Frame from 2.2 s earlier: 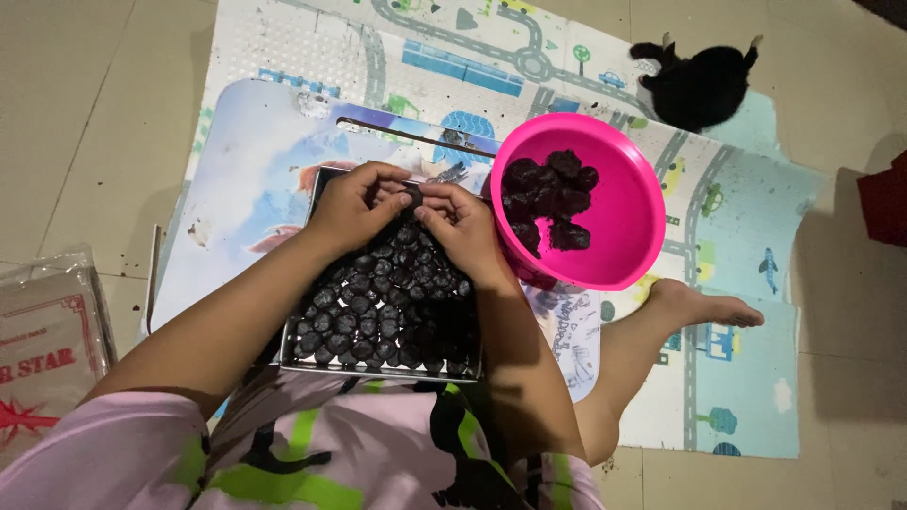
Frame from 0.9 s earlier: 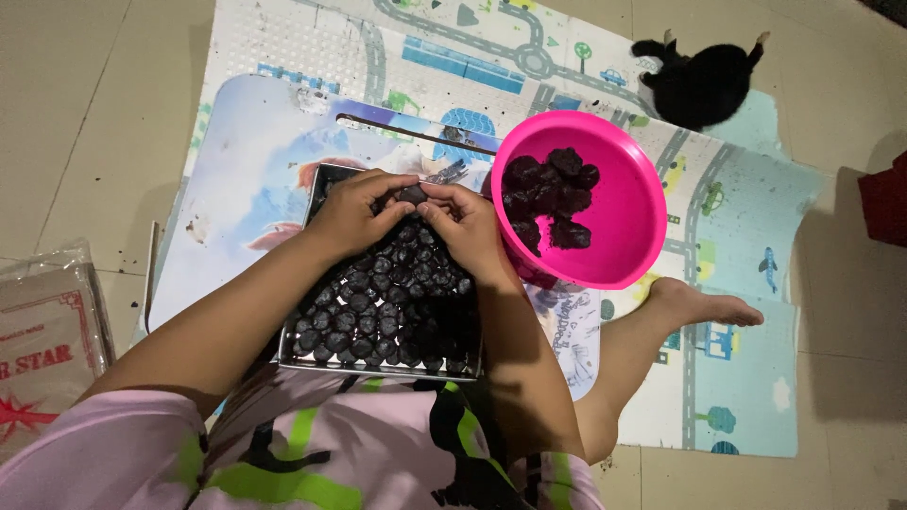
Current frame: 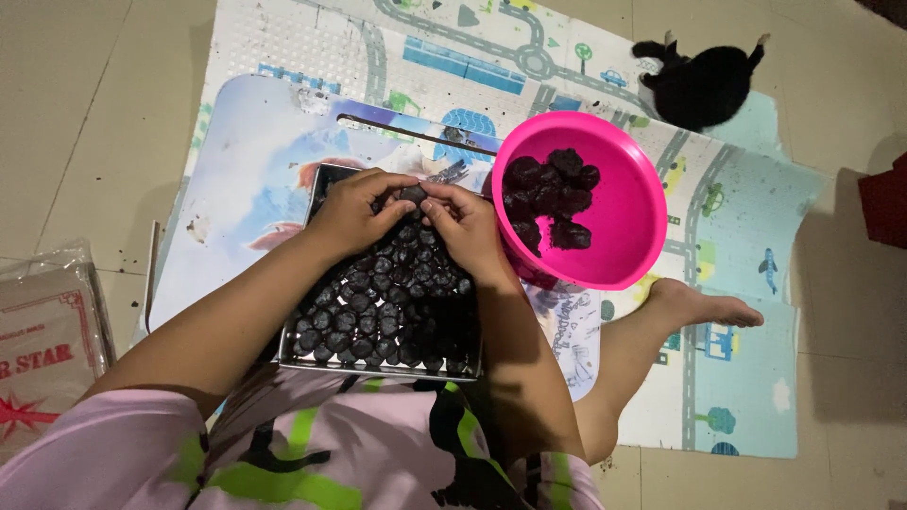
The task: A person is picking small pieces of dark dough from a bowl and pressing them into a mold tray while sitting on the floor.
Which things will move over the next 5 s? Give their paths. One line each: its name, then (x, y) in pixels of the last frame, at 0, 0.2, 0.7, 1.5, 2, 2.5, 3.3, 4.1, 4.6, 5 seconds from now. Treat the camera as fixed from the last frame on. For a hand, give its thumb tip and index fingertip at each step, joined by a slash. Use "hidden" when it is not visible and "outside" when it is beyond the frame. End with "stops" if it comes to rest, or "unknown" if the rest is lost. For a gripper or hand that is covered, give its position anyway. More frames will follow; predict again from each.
small dark dough piece: (411, 194) (411, 193) (413, 193) (417, 194) (419, 201) (413, 206) hidden (442, 276) hidden hidden
left hand: (407, 207)/(413, 183) (408, 206)/(413, 182) (409, 205)/(412, 183) (404, 205)/(409, 173) (405, 207)/(409, 162) (410, 218)/(413, 159) (411, 227)/(407, 160) (415, 261)/(422, 210) stops
right hand: (427, 205)/(425, 185) (424, 207)/(424, 183) (423, 210)/(426, 185) (411, 221)/(427, 189) (408, 218)/(415, 181) (404, 224)/(404, 190) (406, 234)/(403, 202) (436, 289)/(441, 262) (389, 319)/(390, 293) (387, 317)/(386, 293)

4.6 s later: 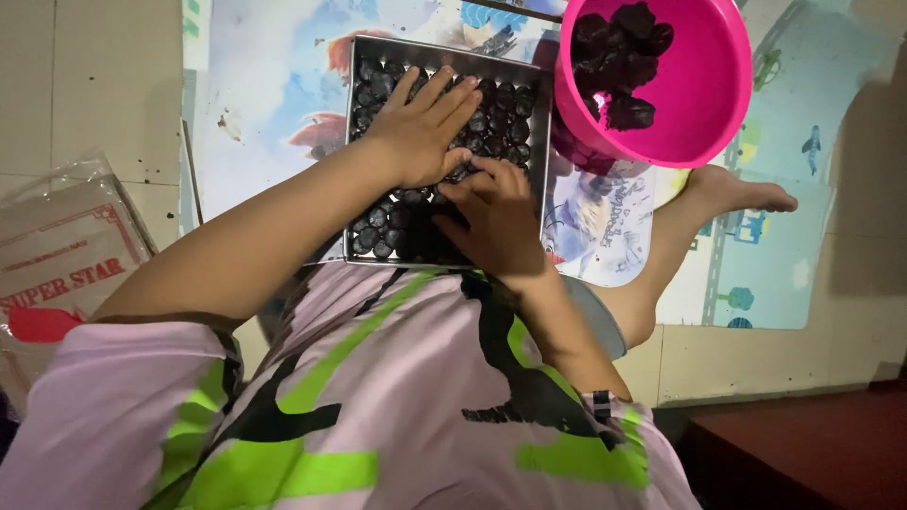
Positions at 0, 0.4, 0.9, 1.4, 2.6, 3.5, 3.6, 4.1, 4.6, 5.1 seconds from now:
right hand: (441, 218)/(443, 188) (435, 216)/(434, 189) (491, 216)/(499, 189) (633, 130)/(645, 99) (659, 97)/(673, 65) (593, 130)/(605, 121) (591, 139)/(602, 126) (591, 136)/(594, 139) (598, 151)/(603, 150) (611, 155)/(616, 151)

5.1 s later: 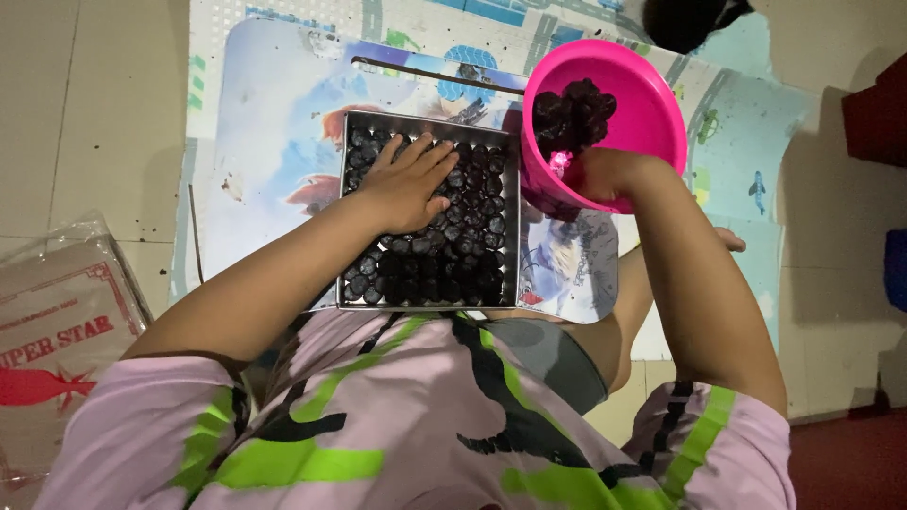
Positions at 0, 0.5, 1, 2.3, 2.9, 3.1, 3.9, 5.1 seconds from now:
small dark dough piece: hidden hidden hidden (572, 190) (587, 179) (586, 169) (501, 213) (461, 174)
right hand: (571, 200)/(576, 197) (573, 190)/(560, 196) (571, 187)/(554, 176) (574, 205)/(569, 188) (591, 194)/(589, 173) (593, 181)/(592, 162) (504, 224)/(511, 194) (474, 192)/(467, 159)

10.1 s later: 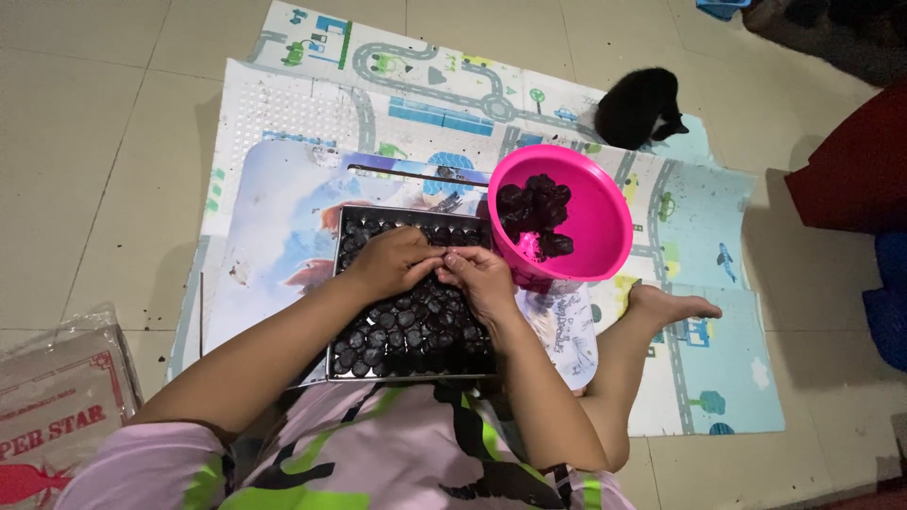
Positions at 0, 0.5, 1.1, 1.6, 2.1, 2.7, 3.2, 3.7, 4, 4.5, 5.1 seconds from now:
left hand: (436, 262)/(441, 254) (434, 261)/(434, 256) (438, 261)/(441, 245) (437, 266)/(433, 231) (438, 265)/(434, 239) (439, 266)/(432, 241) (437, 261)/(430, 248) (437, 258)/(430, 251) (436, 257)/(431, 253) (444, 278)/(443, 253) (440, 271)/(445, 256)
right hand: (450, 260)/(452, 251) (448, 264)/(448, 249) (452, 260)/(454, 242) (448, 265)/(446, 247) (446, 263)/(445, 246) (448, 263)/(443, 255) (445, 268)/(444, 254) (454, 258)/(450, 259) (466, 252)/(458, 273) (458, 248)/(443, 267) (452, 250)/(436, 261)

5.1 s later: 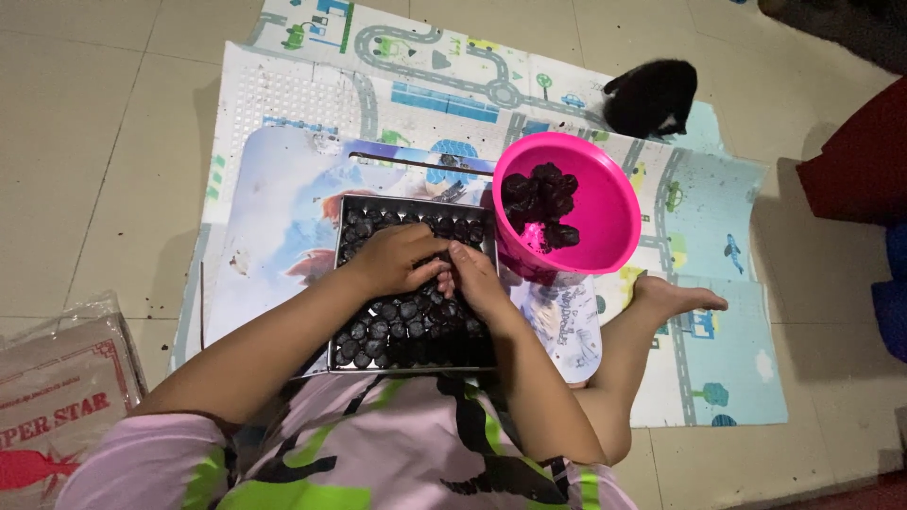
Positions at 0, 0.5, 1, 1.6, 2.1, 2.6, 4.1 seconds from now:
left hand: (443, 263)/(448, 247) (438, 254)/(434, 244) (438, 256)/(435, 247) (439, 256)/(434, 248) (438, 251)/(421, 258) stops
right hand: (455, 240)/(438, 251) (444, 256)/(440, 242) (448, 252)/(442, 248) (456, 250)/(456, 236) (440, 262)/(437, 237) (435, 254)/(431, 234) (435, 258)/(432, 246)

